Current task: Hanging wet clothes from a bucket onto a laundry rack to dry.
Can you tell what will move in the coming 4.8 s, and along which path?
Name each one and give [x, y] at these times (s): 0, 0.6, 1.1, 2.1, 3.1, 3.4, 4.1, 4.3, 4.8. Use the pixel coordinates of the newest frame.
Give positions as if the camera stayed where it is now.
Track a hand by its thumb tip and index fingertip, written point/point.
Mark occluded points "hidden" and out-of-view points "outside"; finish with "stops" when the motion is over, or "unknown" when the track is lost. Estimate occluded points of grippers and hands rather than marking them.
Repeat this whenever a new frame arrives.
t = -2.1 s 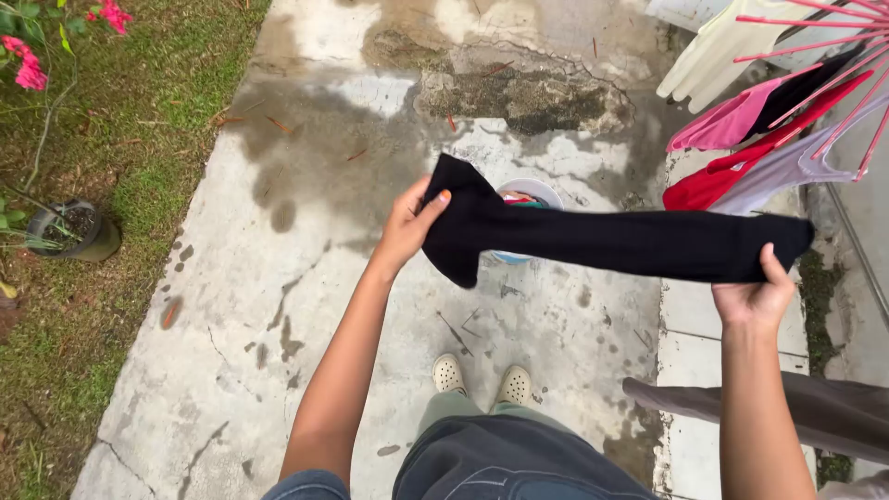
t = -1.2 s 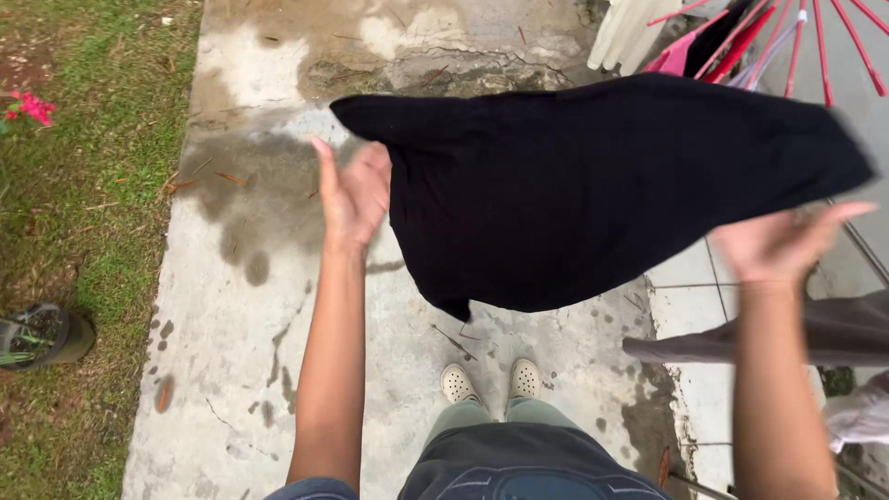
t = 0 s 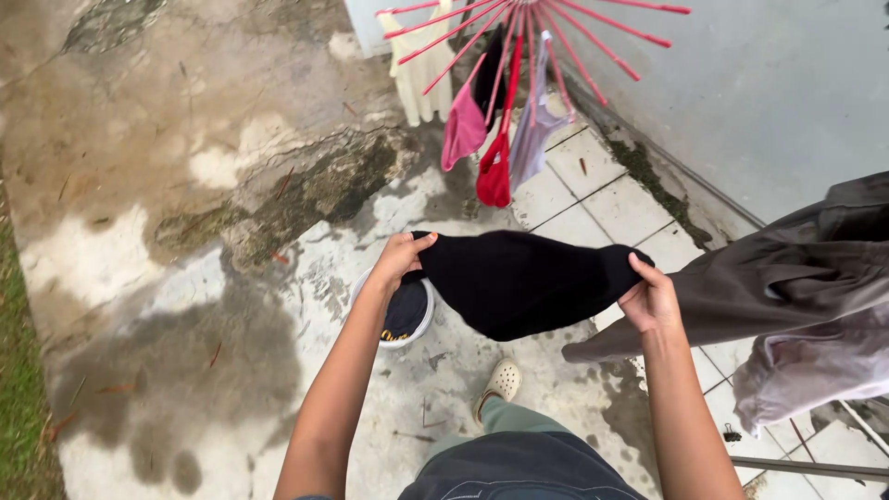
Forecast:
black garment: [528, 282] [632, 197] [683, 158] [757, 88] [756, 111] [723, 126] [624, 86] [598, 77] [591, 70]
left hand: [435, 234]/[434, 243] [569, 123]/[563, 132] [636, 87]/[632, 98] [681, 30]/[677, 48] [671, 51]/[670, 67] [645, 68]/[639, 81] [553, 41]/[546, 48] [529, 33]/[524, 38] [517, 15]/[519, 13]
right hand: [635, 256]/[622, 252] [742, 236]/[734, 228] [785, 186]/[800, 177] [867, 107]/[865, 99] [861, 132]/[860, 122] [831, 143]/[826, 130] [710, 95]/[703, 91] [688, 75]/[671, 80] [658, 75]/[652, 80]

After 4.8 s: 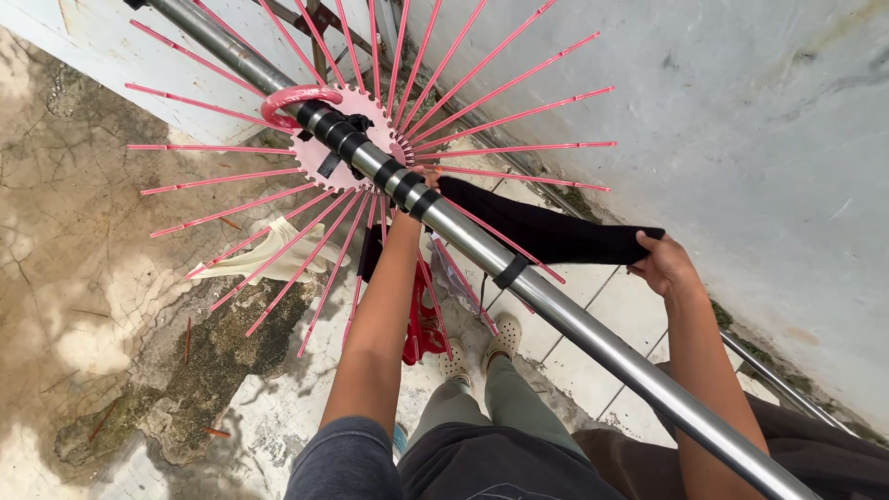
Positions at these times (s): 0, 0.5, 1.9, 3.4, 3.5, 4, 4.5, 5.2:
black garment: [545, 231] [534, 218] [510, 203] [487, 210] [482, 220] [483, 282] [487, 294] [493, 327]
pink round spoked clothes hanger: [379, 154] [379, 154] [379, 154] [360, 170] [361, 174] [378, 187] [394, 200] [427, 213]
left hand: [424, 162]/[426, 152] [395, 172]/[414, 175] [436, 171]/[431, 176] [527, 280]/[516, 285] [521, 289]/[510, 294] [514, 331]/[503, 324] [522, 350]/[514, 352] [522, 361]/[528, 362]
right hand: [634, 233]/[626, 235] [623, 218]/[622, 216] [607, 197]/[610, 178] [543, 226]/[544, 194] [533, 233]/[537, 200] [538, 281]/[546, 249] [539, 321]/[549, 286] [549, 366]/[565, 333]

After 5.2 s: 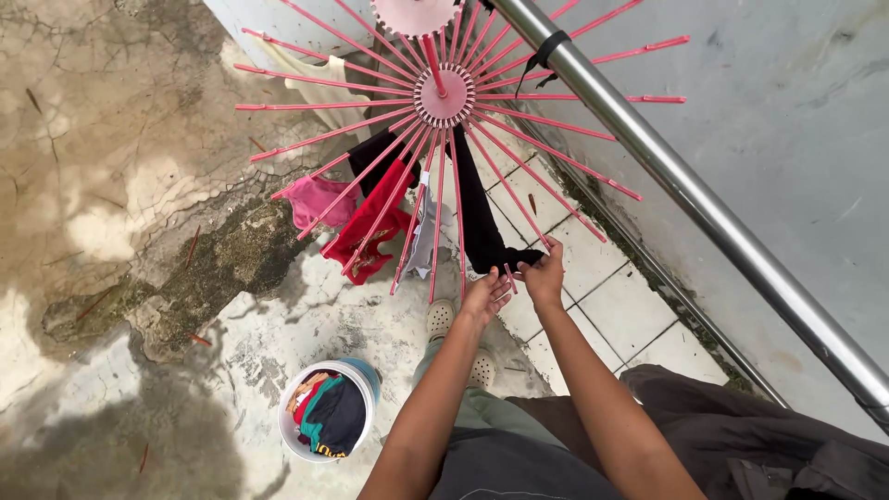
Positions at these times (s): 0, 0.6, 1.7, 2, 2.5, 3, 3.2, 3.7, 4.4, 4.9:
black garment: [478, 219] [466, 255] [462, 295] stops
teal shorts: [320, 399] [320, 399] [320, 399] [320, 399] [320, 399] [320, 399] [317, 390] [297, 409] [262, 477] outside
dark navy garment with yellow lettering: [338, 415] [338, 415] [338, 415] [338, 415] [338, 415] [338, 415] [328, 396] [327, 388] [307, 416] [307, 416]
pink round spoked clothes hanger: [443, 94] [425, 154] [331, 450] stops
left hand: [496, 265]/[502, 269] [488, 298]/[493, 301] [442, 382]/[448, 379] [377, 453]/[385, 447] outside [321, 460]/[316, 455] [313, 431]/[306, 423] [295, 431]/[296, 431] outside/[231, 498] outside
right hand: [520, 262]/[541, 235] [515, 298]/[539, 264] [482, 392]/[477, 357] [458, 431]/[450, 419] [394, 440]/[392, 434] [338, 451]/[335, 439] [344, 438]/[334, 425] [342, 381]/[345, 379] [274, 474]/[273, 462] outside

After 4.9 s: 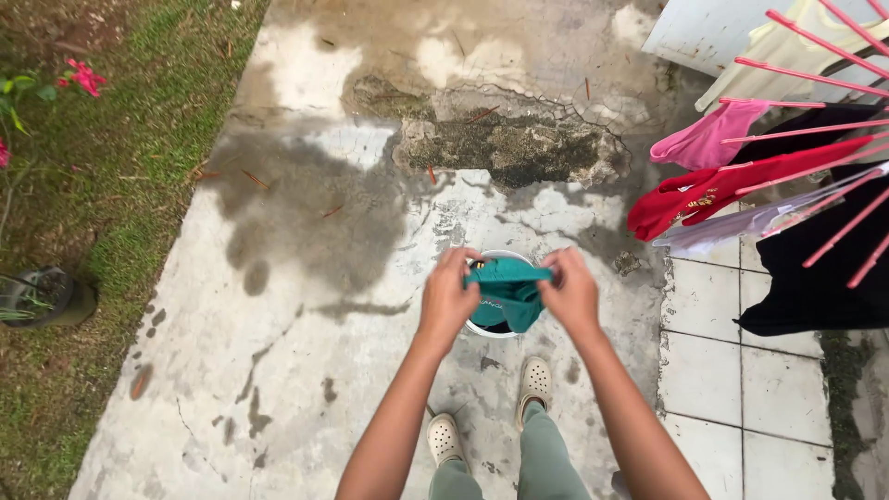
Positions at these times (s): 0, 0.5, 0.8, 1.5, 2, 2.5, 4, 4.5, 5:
teal shorts: [508, 292] [490, 323] [485, 350] [471, 379] [509, 320] [483, 454] [464, 429] [477, 362] [467, 484]
left hand: [473, 288]/[484, 262] [434, 261]/[441, 254] [429, 298]/[448, 281] [385, 355]/[390, 351] [351, 276]/[385, 232] [407, 359]/[416, 355] [394, 401]/[396, 401] [358, 316]/[381, 274] [397, 388]/[424, 385]
right hand: [544, 279]/[546, 267] [564, 307]/[576, 298] [563, 311]/[571, 325] [597, 387]/[577, 378] [686, 258]/[693, 225] [605, 377]/[586, 360] [578, 421]/[555, 399] [624, 334]/[630, 291] [582, 389]/[556, 373]

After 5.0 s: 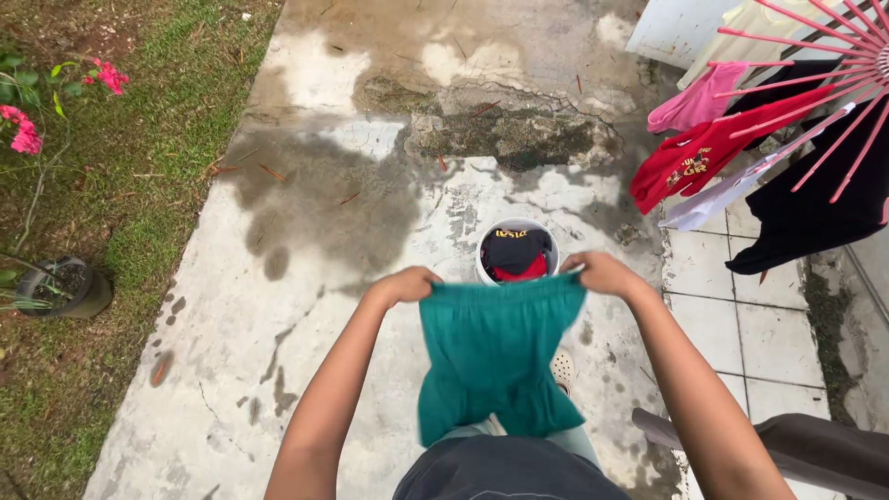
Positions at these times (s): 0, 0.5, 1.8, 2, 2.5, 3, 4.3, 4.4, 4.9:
teal shorts: [497, 354] [511, 180] [503, 310] [511, 225] [493, 316] [535, 205] [509, 356] [537, 329] [558, 229]
left hand: [424, 293]/[447, 292] [417, 207]/[426, 166] [436, 264]/[449, 255] [434, 210]/[450, 182] [426, 300]/[449, 293] [428, 198]/[439, 151] [448, 290]/[459, 285] [476, 280]/[476, 277] [623, 243]/[608, 239]
right hand: [585, 278]/[561, 271] [607, 193]/[620, 153] [587, 257]/[577, 246] [626, 195]/[622, 168] [585, 301]/[563, 288] [643, 182]/[649, 147] [610, 308]/[604, 307] [624, 293]/[608, 292] [597, 265]/[615, 242]

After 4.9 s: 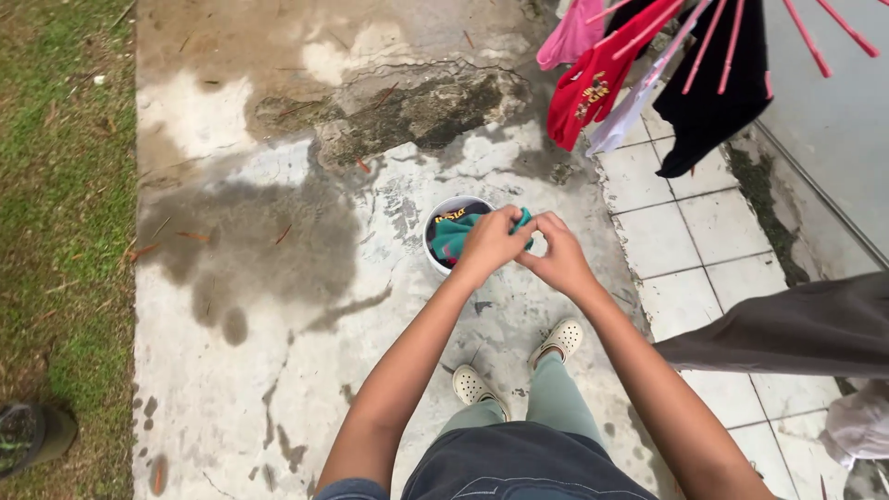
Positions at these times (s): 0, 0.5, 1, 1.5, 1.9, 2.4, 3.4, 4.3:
teal shorts: [465, 236] [594, 215] [828, 197] [809, 175] outside outside outside [783, 51]
left hand: [530, 230]/[517, 228] [512, 258]/[508, 272] [667, 220]/[666, 248] [681, 122]/[680, 137] [734, 105]/[725, 118] [781, 130]/[764, 145] [863, 57]/[831, 68] [762, 28]/[742, 40]
right hand: [513, 259]/[521, 232] [615, 175]/[607, 179] [886, 161]/[852, 159] outside outside outside outside [863, 64]/[851, 65]

